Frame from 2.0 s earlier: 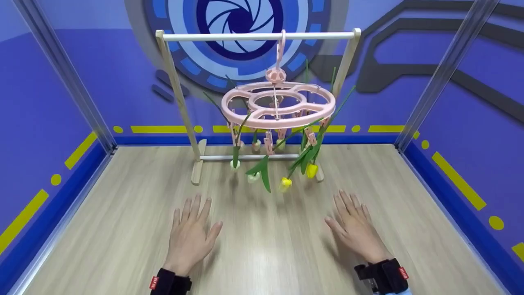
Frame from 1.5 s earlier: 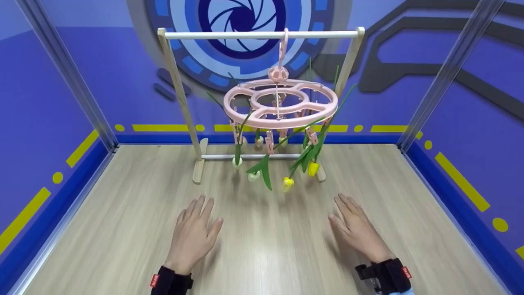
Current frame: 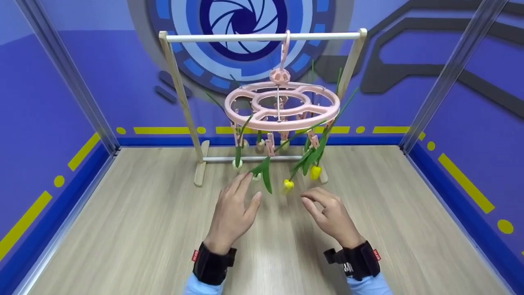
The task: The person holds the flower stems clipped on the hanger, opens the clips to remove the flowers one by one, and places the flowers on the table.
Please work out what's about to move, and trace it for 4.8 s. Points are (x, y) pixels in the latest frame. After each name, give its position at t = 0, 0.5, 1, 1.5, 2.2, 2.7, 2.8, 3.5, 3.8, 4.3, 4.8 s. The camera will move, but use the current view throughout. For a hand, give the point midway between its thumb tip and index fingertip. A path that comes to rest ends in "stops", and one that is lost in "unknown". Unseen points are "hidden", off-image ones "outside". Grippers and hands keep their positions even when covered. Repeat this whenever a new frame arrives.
left hand: (259, 186) (269, 177) (274, 172) (275, 173) (272, 171) (270, 170) (270, 170) (270, 171) (272, 175) stops
right hand: (304, 201) (298, 187) (288, 156) (282, 151) (278, 153) (275, 146) (275, 147) (275, 149) (279, 152) stops

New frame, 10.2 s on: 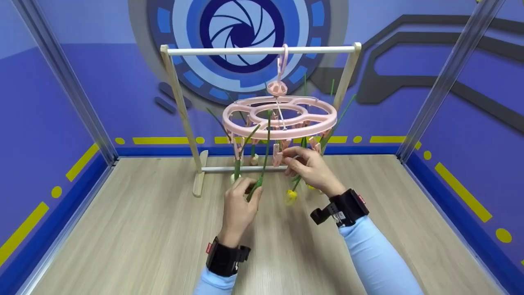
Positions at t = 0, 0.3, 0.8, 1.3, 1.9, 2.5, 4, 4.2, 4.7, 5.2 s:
white tulip with green stem: (261, 179) (261, 180) (253, 183) (238, 186) (219, 189) (201, 194) (181, 211) (180, 214) (182, 218) (180, 219)
left hand: (264, 188) (264, 190) (257, 193) (246, 195) (230, 199) (209, 203) (185, 224) (185, 226) (182, 227) (180, 228)
right hand: (286, 161) (287, 166) (293, 174) (296, 183) (288, 195) (281, 200) (258, 213) (252, 216) (239, 223) (239, 224)

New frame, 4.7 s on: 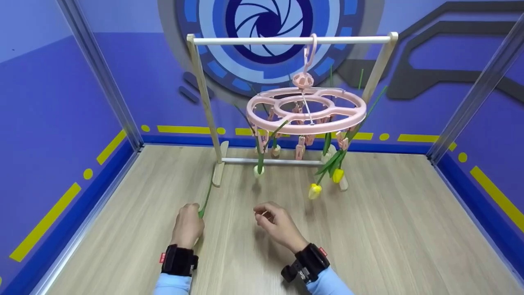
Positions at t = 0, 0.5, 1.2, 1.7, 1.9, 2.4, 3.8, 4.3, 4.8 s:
left hand: (201, 215) (199, 216) (205, 216) (212, 210) (217, 206) (239, 191) (265, 153) (271, 152) (275, 157)
right hand: (257, 216) (257, 217) (260, 217) (266, 212) (271, 209) (282, 193) (280, 149) (280, 143) (280, 142)

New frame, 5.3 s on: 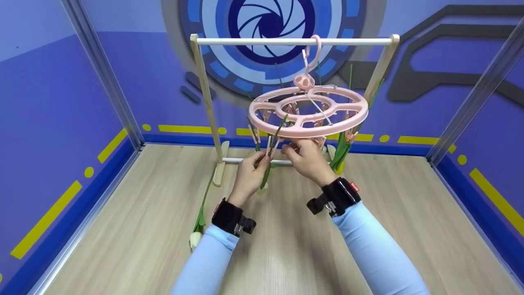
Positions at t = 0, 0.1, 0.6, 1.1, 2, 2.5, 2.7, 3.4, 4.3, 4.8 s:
white tulip with broad leaf: (269, 164) (269, 165) (269, 168) (268, 171) (268, 172) (268, 174) (269, 173) (271, 175) (269, 179) (267, 182)
left hand: (274, 158) (274, 159) (276, 163) (274, 166) (272, 176) (272, 182) (273, 184) (274, 186) (273, 189) (271, 190)
right hand: (285, 143) (286, 143) (284, 144) (283, 151) (284, 157) (287, 158) (287, 160) (290, 161) (295, 161) (295, 161)

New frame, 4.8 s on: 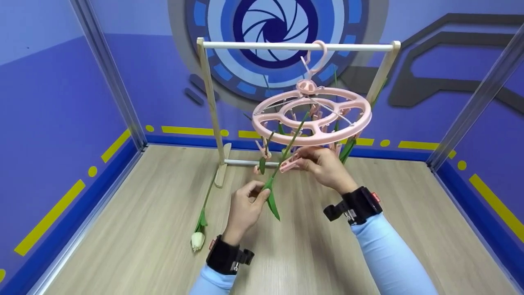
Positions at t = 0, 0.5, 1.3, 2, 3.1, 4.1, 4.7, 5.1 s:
white tulip with broad leaf: (269, 184) (269, 185) (266, 188) (261, 193) (248, 186) (236, 183) (232, 184) (228, 191)
left hand: (273, 192) (272, 194) (270, 197) (264, 201) (252, 196) (241, 192) (237, 193) (234, 198)
right hand: (297, 163) (297, 163) (296, 162) (299, 155) (304, 168) (302, 195) (301, 202) (299, 204)

